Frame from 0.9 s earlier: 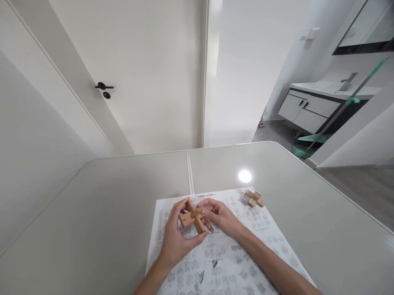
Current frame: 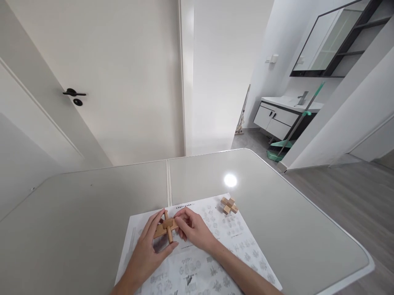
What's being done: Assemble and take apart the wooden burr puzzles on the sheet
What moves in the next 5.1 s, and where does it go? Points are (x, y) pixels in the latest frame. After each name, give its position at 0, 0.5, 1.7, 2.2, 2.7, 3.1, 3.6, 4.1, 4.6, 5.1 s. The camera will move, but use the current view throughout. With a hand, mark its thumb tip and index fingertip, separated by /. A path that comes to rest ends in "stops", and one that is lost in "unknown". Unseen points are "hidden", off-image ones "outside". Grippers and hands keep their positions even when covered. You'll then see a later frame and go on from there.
flat-slat wooden cross puzzle: (167, 226) (167, 228) (167, 233) (165, 234) (165, 231) (161, 237) (159, 238) (163, 241) (166, 239) (167, 235)
left hand: (172, 237)/(165, 210) (173, 239)/(165, 211) (175, 246)/(167, 216) (174, 242)/(166, 217) (173, 241)/(165, 216) (176, 248)/(168, 220) (178, 255)/(173, 237) (182, 258)/(175, 232) (182, 259)/(173, 221) (178, 262)/(169, 219)
right hand: (176, 217)/(177, 221) (175, 219)/(175, 223) (176, 235)/(167, 235) (176, 236)/(166, 235) (174, 236)/(167, 234) (168, 240)/(160, 241) (170, 245)/(159, 242) (168, 246)/(163, 253) (172, 242)/(169, 251) (172, 240)/(166, 243)

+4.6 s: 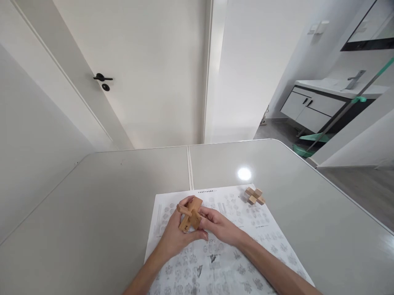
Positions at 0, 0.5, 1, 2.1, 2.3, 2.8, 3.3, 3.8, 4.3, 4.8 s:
left hand: (207, 234)/(196, 200) (204, 235)/(193, 197) (201, 231)/(193, 198) (201, 229)/(193, 200) (201, 228)/(191, 198) (204, 229)/(192, 200) (205, 230)/(191, 200) (198, 222)/(189, 197) (201, 226)/(192, 197) (201, 230)/(190, 198)
right hand: (199, 218)/(194, 225) (198, 216)/(191, 218) (196, 219)/(191, 221) (195, 218)/(188, 216) (195, 218)/(191, 214) (201, 211)/(198, 211) (201, 210)/(199, 211) (196, 218)/(192, 211) (198, 217)/(192, 215) (197, 219)/(192, 217)

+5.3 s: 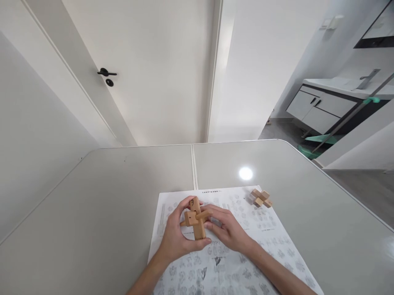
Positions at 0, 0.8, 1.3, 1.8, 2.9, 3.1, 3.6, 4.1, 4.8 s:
flat-slat wooden cross puzzle: (196, 218) (198, 220) (198, 219) (197, 218) (197, 219) (195, 214) (199, 216) (203, 208) (202, 206)
left hand: (209, 239)/(197, 200) (212, 241)/(199, 200) (212, 241)/(198, 200) (211, 239)/(198, 200) (208, 236)/(200, 204) (205, 227)/(200, 205) (201, 227)/(204, 209) (193, 204)/(195, 214) (194, 203)/(191, 208)
right hand: (203, 224)/(196, 221) (204, 224)/(195, 213) (204, 222)/(195, 212) (204, 222)/(196, 222) (199, 229)/(196, 227) (205, 219)/(204, 221) (209, 214)/(218, 228) (211, 203)/(214, 218) (209, 202)/(207, 204)

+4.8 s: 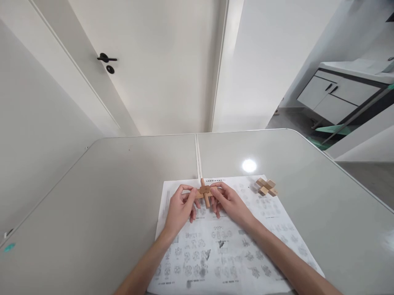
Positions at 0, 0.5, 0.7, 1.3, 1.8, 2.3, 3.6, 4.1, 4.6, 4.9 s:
notched wooden slat: hidden hidden hidden hidden hidden hidden hidden (192, 182) (197, 186) (202, 190)
slotted wooden slat: hidden hidden hidden hidden hidden hidden hidden (192, 178) (197, 182) (203, 187)
left hand: (197, 189)/(194, 194) (199, 196)/(198, 188) (213, 212)/(203, 182) (203, 194)/(201, 205) (205, 194)/(205, 202) (207, 197)/(203, 208) (208, 201)/(205, 210) (196, 189)/(193, 200) (202, 192)/(197, 203) (204, 195)/(199, 206)
right hand: (212, 188)/(210, 191) (217, 186)/(215, 195) (216, 186)/(218, 200) (215, 188)/(213, 195) (216, 195)/(208, 192) (217, 193)/(210, 192) (216, 187)/(214, 177) (209, 200)/(212, 177) (208, 199)/(207, 181) (214, 192)/(209, 191)

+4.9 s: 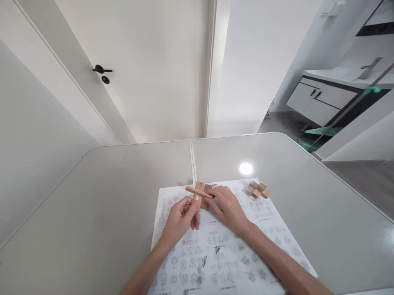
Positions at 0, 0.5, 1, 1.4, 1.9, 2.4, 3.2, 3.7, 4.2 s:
notched wooden slat: (198, 196) (203, 198) (197, 197) (198, 199) (196, 200) (197, 202) hidden hidden (163, 193)
notched wooden slat: (206, 197) (206, 197) (206, 197) (206, 197) (206, 197) (206, 203) hidden hidden (170, 194)
slotted wooden slat: (199, 193) (209, 181) (216, 192) (219, 208) (217, 204) (215, 206) (197, 201) (182, 194) (179, 195)
left hand: (200, 201)/(195, 213) (204, 207)/(196, 219) (191, 200)/(187, 215) (195, 203)/(189, 219) (194, 204)/(188, 218) (202, 210)/(199, 203) (194, 206)/(199, 190) (180, 198)/(185, 185) (191, 206)/(198, 202)
right hand: (209, 198)/(205, 197) (218, 188)/(215, 191) (225, 180)/(229, 194) (219, 184)/(230, 200) (219, 185)/(220, 192) (215, 191)/(210, 191) (207, 197)/(203, 194) (219, 199)/(215, 197) (261, 188)/(260, 186)

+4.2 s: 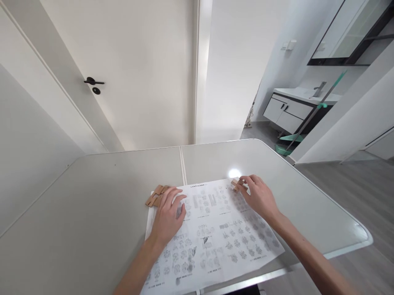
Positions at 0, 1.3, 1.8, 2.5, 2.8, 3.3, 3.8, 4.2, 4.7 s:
chunky wooden burr puzzle: (240, 184) (189, 199) (188, 199) (189, 197) (186, 199) (194, 211) (193, 212) (190, 208) (192, 217)
left hand: (181, 204)/(187, 199) (192, 205)/(185, 192) (194, 206)/(189, 191) (192, 206)/(188, 189) (193, 207)/(188, 189) (201, 226)/(196, 200) (203, 227)/(197, 201) (198, 216)/(192, 197) (204, 237)/(195, 207)
right hand: (239, 184)/(240, 183) (195, 201)/(196, 205) (192, 206)/(195, 208) (194, 199)/(197, 200) (196, 197)/(194, 194) (200, 213)/(197, 216) (197, 217)/(198, 221) (196, 206)/(195, 207) (196, 222)/(196, 228)

